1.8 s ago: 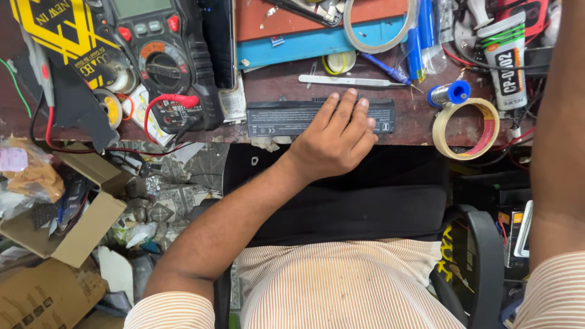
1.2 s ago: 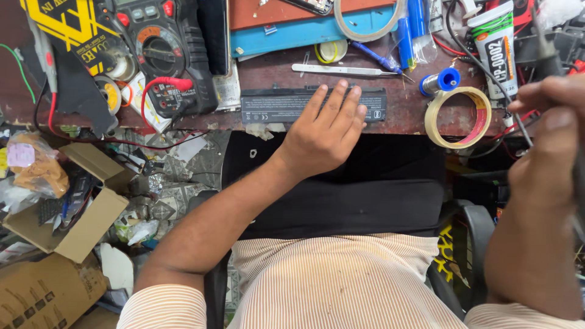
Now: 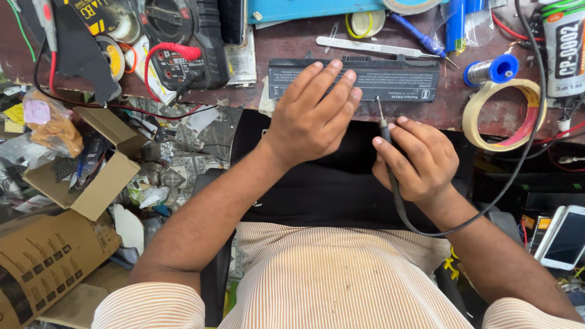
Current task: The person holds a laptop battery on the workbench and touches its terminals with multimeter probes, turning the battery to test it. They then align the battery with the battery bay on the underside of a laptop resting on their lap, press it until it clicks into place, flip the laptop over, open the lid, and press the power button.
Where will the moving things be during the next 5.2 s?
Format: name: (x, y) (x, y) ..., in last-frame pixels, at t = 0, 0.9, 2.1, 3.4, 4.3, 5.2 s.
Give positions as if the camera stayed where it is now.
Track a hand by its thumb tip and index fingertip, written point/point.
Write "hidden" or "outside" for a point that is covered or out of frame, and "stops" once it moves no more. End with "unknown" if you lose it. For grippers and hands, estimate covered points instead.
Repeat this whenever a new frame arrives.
black laptop battery: (356, 80) (362, 84) (372, 89) stops
corded soldering iron: (387, 142) (381, 143) (403, 158) (390, 159) (394, 156) (397, 151)
left hand: (348, 104)/(354, 88) (350, 107)/(349, 97) (368, 110)/(357, 86) (372, 115)/(351, 98) (373, 110)/(350, 97) (373, 109)/(347, 99)
right hand: (381, 146)/(378, 138) (374, 146)/(369, 140) (393, 155)/(403, 152) (384, 155)/(382, 152) (388, 154)/(390, 151) (390, 147)/(390, 146)

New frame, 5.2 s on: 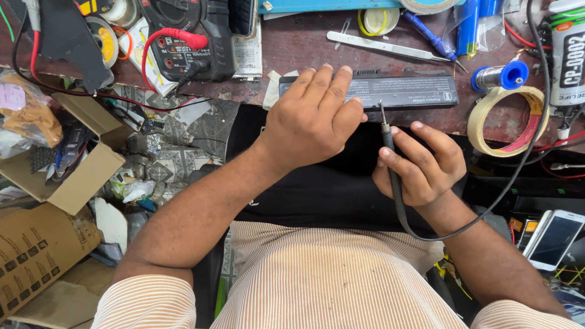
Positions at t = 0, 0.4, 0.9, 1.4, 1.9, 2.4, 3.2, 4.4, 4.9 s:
black laptop battery: (368, 92) (367, 92) (365, 94) (366, 94) (363, 94) (359, 93) (404, 92) (412, 98) (411, 98)
corded soldering iron: (390, 154) (418, 146) (404, 147) (401, 150) (400, 148) (403, 144) (396, 157) (400, 159) (416, 157)
left hand: (369, 111)/(344, 100) (367, 112)/(344, 99) (362, 114)/(343, 100) (365, 113)/(343, 100) (362, 111)/(340, 102) (339, 108)/(337, 93) (353, 126)/(362, 94) (365, 130)/(368, 102) (366, 131)/(368, 104)
right hand: (384, 149)/(384, 148) (402, 144)/(407, 140) (391, 146)/(393, 142) (388, 149)/(390, 144) (387, 148)/(388, 143) (389, 144)/(390, 138) (385, 154)/(407, 157) (389, 157)/(402, 161) (404, 156)/(416, 161)

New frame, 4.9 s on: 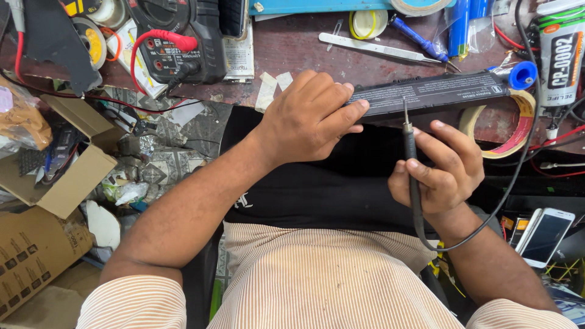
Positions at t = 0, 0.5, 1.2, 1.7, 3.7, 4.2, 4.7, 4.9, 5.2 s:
black laptop battery: (407, 97) (406, 96) (407, 96) (406, 98) (412, 85) (413, 85) (410, 88) (400, 90) (394, 94)
corded soldering iron: (411, 155) (401, 160) (401, 158) (420, 157) hidden hidden (407, 151) (488, 130) (492, 113)
left hand: (362, 129)/(364, 103) (362, 128)/(363, 102) (362, 129)/(365, 103) (362, 129)/(366, 105) (366, 116)/(373, 93) (364, 117)/(356, 93) (355, 121)/(354, 94) (339, 116)/(335, 103) (333, 113)/(326, 103)
right hand: (400, 155)/(412, 159) (394, 157)/(405, 164) (394, 155)/(406, 163) (409, 158)/(424, 165) unknown

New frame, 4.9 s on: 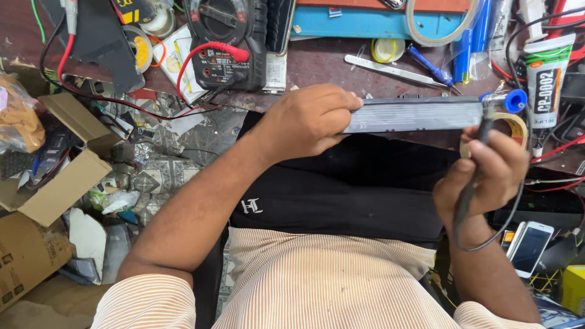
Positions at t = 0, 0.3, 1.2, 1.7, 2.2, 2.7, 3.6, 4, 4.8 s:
black laptop battery: (398, 116) (393, 119) (382, 118) (387, 119) (391, 133) (450, 123) (456, 109) (460, 113) (463, 114)
corded soldering iron: (477, 155) (480, 140) (446, 132) (454, 139) (451, 136) (510, 169) (478, 204) (474, 201) (493, 204)
left hand: (341, 136)/(338, 124) (335, 134)/(330, 125) (340, 134)/(328, 102) (352, 134)/(339, 108) (394, 161)/(373, 137) (443, 141)/(454, 101) (437, 125)/(460, 84) (437, 128)/(463, 87) (435, 130)/(463, 90)
right hand: (457, 160)/(470, 142) (459, 148)/(470, 129) (405, 133)/(426, 135) (415, 133)/(433, 136) (417, 132)/(438, 137) (492, 199)/(508, 167) (459, 200)/(491, 204) (459, 199)/(486, 202) (471, 203)/(500, 206)

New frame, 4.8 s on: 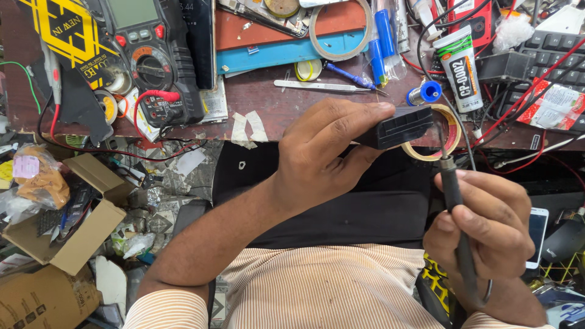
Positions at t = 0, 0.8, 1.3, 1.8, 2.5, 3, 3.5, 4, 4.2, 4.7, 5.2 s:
black laptop battery: (396, 127) (399, 133) (398, 131) (407, 138) (407, 138) (407, 138) (408, 141) (405, 135) (404, 126) (416, 124) (429, 135)
corded soldering iron: (454, 203) (446, 209) (455, 225) (438, 223) (443, 233) (446, 225) (439, 221) (465, 231) (488, 164) outside outside
left hand: (382, 143)/(384, 108) (387, 150)/(389, 113) (385, 147)/(388, 112) (388, 157)/(397, 122) (389, 158)/(397, 122) (387, 159)/(397, 123) (389, 161)/(398, 125) (388, 154)/(393, 118) (388, 142)/(394, 108) (402, 137)/(409, 106) (407, 149)/(420, 117)
right hand: (436, 205)/(459, 203) (431, 213)/(451, 210) (442, 221)/(464, 226) (423, 221)/(444, 221) (429, 226)/(451, 226) (434, 224)/(458, 227) (425, 221)/(446, 222) (455, 223)/(479, 227) (476, 137)/(491, 139) outside (577, 102)/outside

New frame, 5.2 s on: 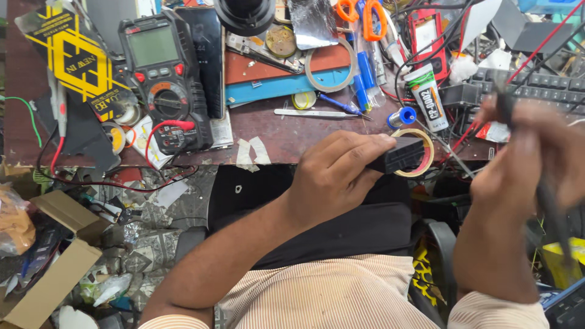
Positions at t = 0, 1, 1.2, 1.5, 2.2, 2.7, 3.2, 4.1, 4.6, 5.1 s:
black laptop battery: (398, 155) (377, 154) (378, 155) (380, 155) (380, 155) (381, 155) (382, 154) (386, 156) (383, 150) (387, 145)
corded soldering iron: (530, 155) (406, 220) (407, 218) (408, 218) (419, 216) (420, 217) (422, 230) (411, 221) (463, 149) (398, 8)
left hand: (380, 168)/(388, 140) (360, 166)/(366, 139) (361, 168)/(367, 141) (363, 167)/(368, 140) (363, 167)/(368, 140) (364, 169)/(369, 142) (366, 168)/(370, 141) (367, 169)/(375, 142) (368, 161)/(371, 133) (375, 157)/(378, 132)
right hand: (506, 124)/(514, 121) (382, 210)/(403, 212) (384, 210)/(404, 213) (386, 212)/(406, 215) (396, 207)/(419, 211) (398, 205)/(419, 208) (398, 216)/(423, 226) (391, 213)/(410, 217) (441, 127)/(453, 117) outside

